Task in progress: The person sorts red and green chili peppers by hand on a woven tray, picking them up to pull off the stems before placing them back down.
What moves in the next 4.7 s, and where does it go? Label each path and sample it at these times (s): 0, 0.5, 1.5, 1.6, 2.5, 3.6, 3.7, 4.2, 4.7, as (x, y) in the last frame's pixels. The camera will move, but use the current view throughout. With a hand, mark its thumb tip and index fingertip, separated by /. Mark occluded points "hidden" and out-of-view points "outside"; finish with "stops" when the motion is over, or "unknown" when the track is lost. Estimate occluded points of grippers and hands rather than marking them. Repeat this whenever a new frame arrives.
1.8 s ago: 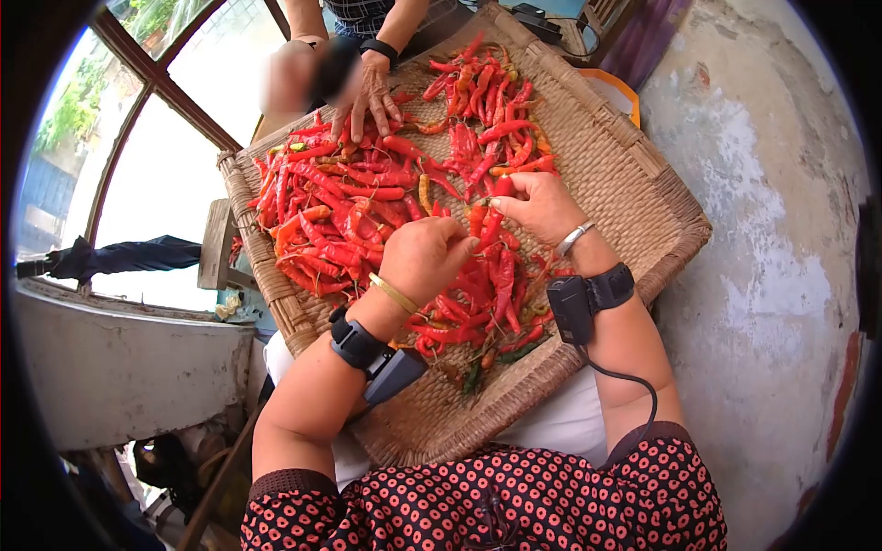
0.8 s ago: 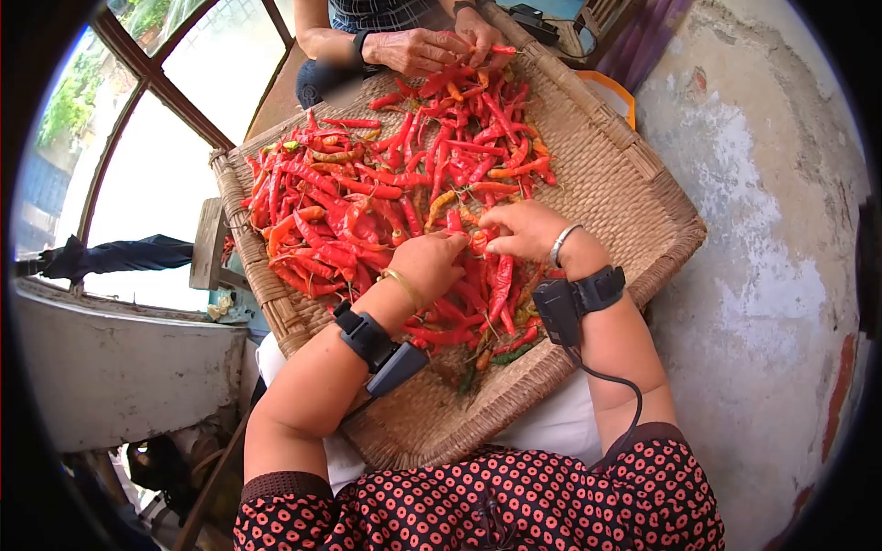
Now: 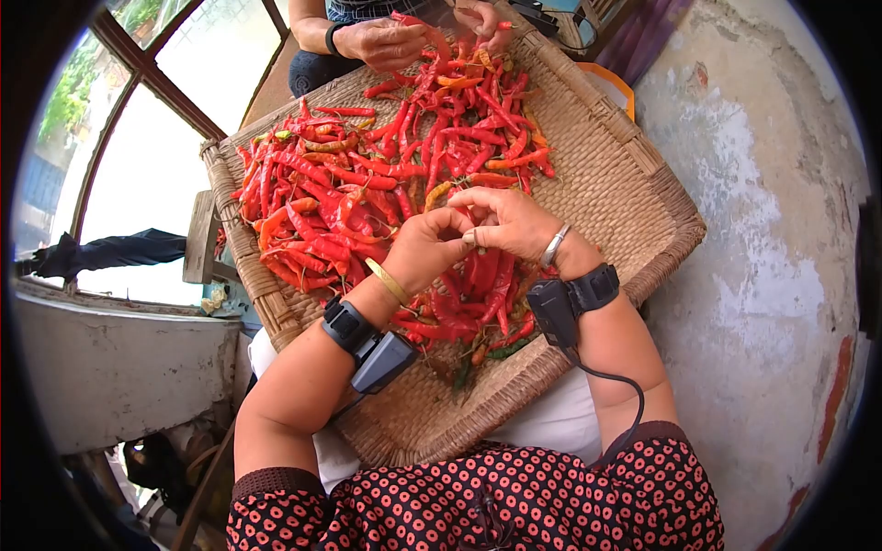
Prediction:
long red chili: hidden hidden hidden hidden hidden (491, 218) (474, 137) (492, 138) hidden
left hand: (475, 244)/(474, 239) (479, 241)/(481, 229) (445, 214)/(448, 212) (440, 204)/(443, 202) (434, 215)/(439, 183) (427, 203)/(415, 165) (427, 228)/(421, 212) (447, 267)/(443, 258) (491, 331)/(479, 313)
right hand: (465, 242)/(452, 208) (484, 195)/(480, 188) (485, 219)/(495, 206) (484, 254)/(494, 238) (493, 226)/(499, 221) (494, 199)/(498, 198) (506, 166)/(508, 170) (492, 242)/(493, 226) (497, 232)/(498, 212)

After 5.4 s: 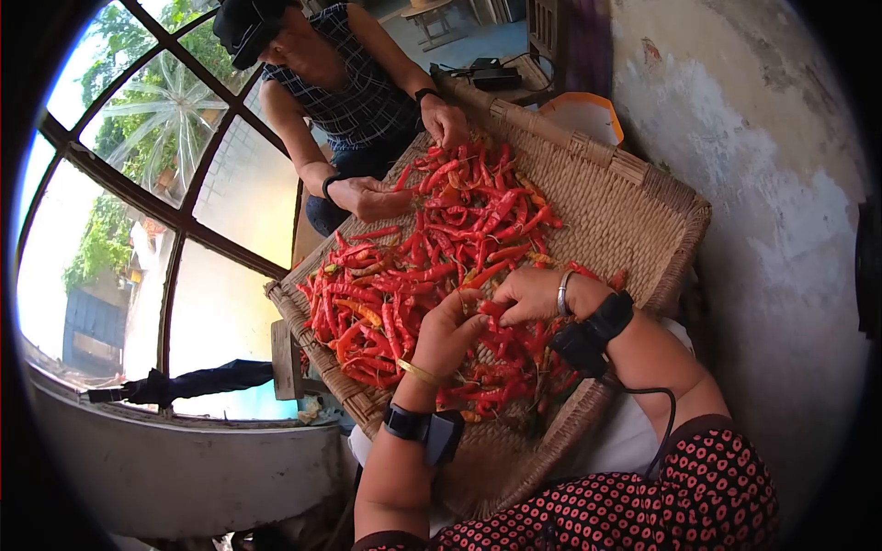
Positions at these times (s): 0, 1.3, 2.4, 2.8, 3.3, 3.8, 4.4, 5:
red chili with a thin tip: hidden hidden (509, 289) (464, 309) (486, 275) (529, 185) (548, 197) (548, 197)
left hand: (484, 314)/(485, 302) (508, 349)/(486, 317) (450, 304)/(455, 293) (441, 311)/(447, 301) (512, 328)/(520, 319) (520, 343)/(525, 317) (520, 331)/(521, 327) (484, 304)/(483, 296)
right hand: (502, 327)/(509, 318) (520, 348)/(520, 328) (520, 283)/(529, 281) (479, 317)/(464, 294) (482, 283)/(482, 286) (519, 216)/(514, 210) (494, 271)/(491, 271) (496, 254)/(490, 247)

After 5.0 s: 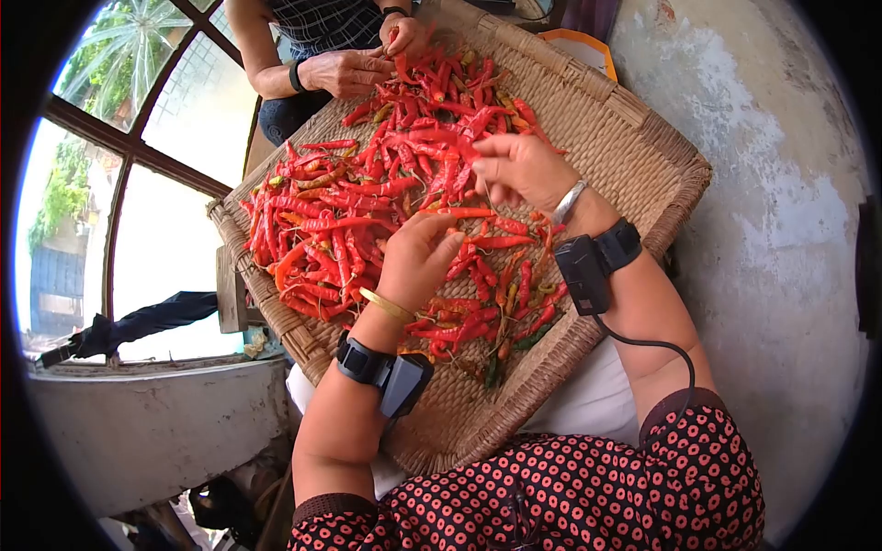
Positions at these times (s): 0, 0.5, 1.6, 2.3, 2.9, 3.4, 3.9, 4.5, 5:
left hand: (451, 226)/(449, 217) (457, 265)/(452, 243) (437, 263)/(435, 245) (443, 255)/(437, 241) unknown
right hand: (473, 166)/(465, 160) (471, 210)/(467, 195) (476, 231)/(474, 214) (541, 324)/(542, 304) (642, 340)/(641, 338) (647, 341)/(646, 339) (641, 306)/(640, 301) (626, 259)/(626, 245) (615, 251)/(619, 234)

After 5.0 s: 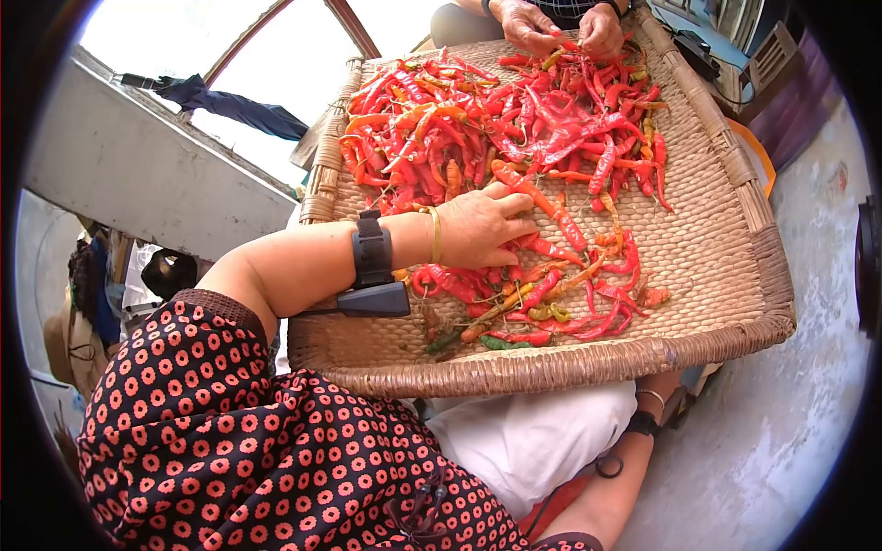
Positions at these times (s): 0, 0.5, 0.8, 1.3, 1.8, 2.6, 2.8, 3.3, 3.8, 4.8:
long orange-red chili: (522, 186) (522, 186) (522, 186) (522, 186) (522, 186) (522, 186) (522, 186) (522, 186) (522, 186) (533, 205)
tapered red chili: (549, 249) (542, 263) (547, 208) (440, 53) hidden hidden hidden hidden hidden hidden
left hand: (511, 262)/(533, 228) (505, 257)/(513, 243) (509, 206)/(525, 189) (442, 15)/(461, 42) (516, 81)/(518, 95) (506, 204)/(516, 190) (505, 207)/(514, 193) (504, 206)/(508, 192) (502, 205)/(509, 190) (515, 199)/(517, 193)
right hand: (648, 354)/(663, 343) (642, 385)/(644, 380) (643, 377)/(645, 374) (652, 369)/(657, 365) (639, 366)/(651, 360) (644, 372)/(652, 370) (648, 368)/(666, 368) (660, 366)/(662, 358) (640, 369)/(651, 359) (637, 377)/(649, 364)

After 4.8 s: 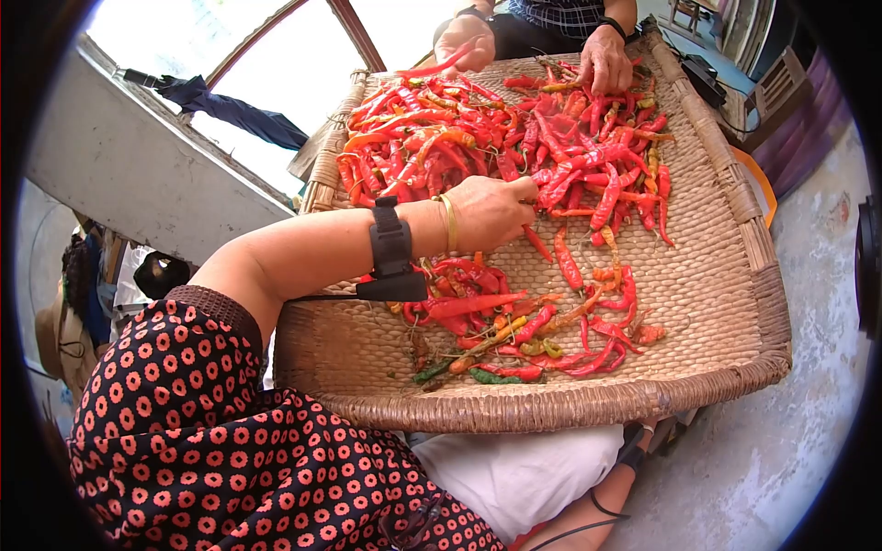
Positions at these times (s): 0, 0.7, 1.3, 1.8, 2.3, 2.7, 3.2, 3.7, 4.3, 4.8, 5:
long orange-red chili: (532, 238) (534, 235) (545, 221) (582, 109) hidden hidden hidden hidden hidden hidden hidden
curved red chili: (627, 291) (627, 291) (627, 291) (627, 291) (627, 291) (627, 291) (627, 291) (634, 246) (639, 189) hidden hidden
left hand: (513, 231)/(516, 224) (516, 232)/(516, 222) (529, 227)/(524, 216) (562, 143)/(575, 115) (605, 296)/(612, 289) (593, 153)/(603, 134) (557, 276)/(560, 267) (609, 318)/(617, 310) (621, 205)/(626, 193) (593, 322)/(585, 311) (611, 167)/(611, 140)
right hand: (628, 406)/(641, 393) (624, 407)/(633, 394) (740, 392)/(729, 372) (479, 478)/(480, 472) (509, 480)/(502, 468) (507, 480)/(501, 466) (502, 476)/(499, 460) (497, 472)/(493, 460) stops

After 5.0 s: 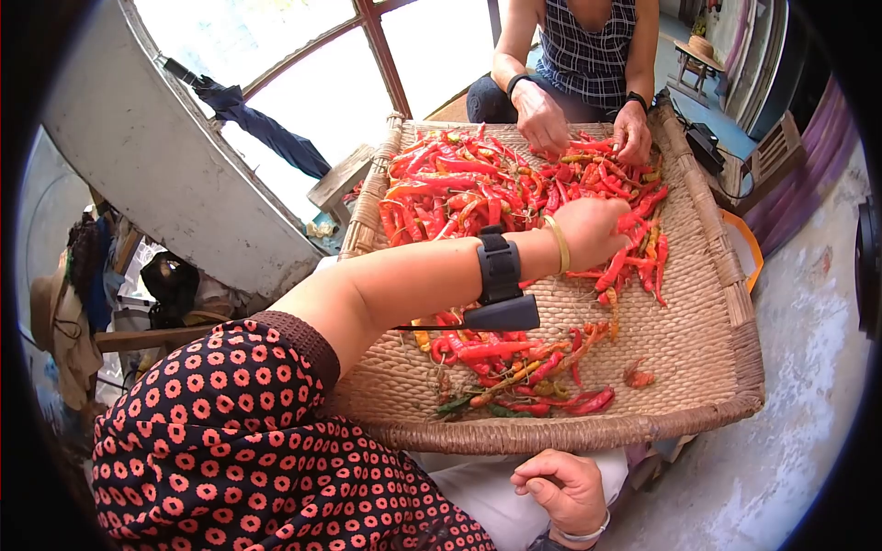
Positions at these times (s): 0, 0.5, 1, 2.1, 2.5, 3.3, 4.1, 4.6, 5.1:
curved dark red chili: (593, 404) (595, 389) (597, 373) (622, 284) hidden hidden hidden hidden hidden
plump red chili: hidden hidden hidden hidden hidden hidden (519, 353) (520, 354) (571, 249)
left hand: (623, 242)/(625, 218) (593, 403)/(597, 387) (606, 352)/(598, 349) (612, 285)/(618, 268) (501, 368)/(500, 337) (537, 259)/(549, 228) (511, 335)/(515, 329) (509, 341)/(515, 332) (556, 256)/(549, 249)

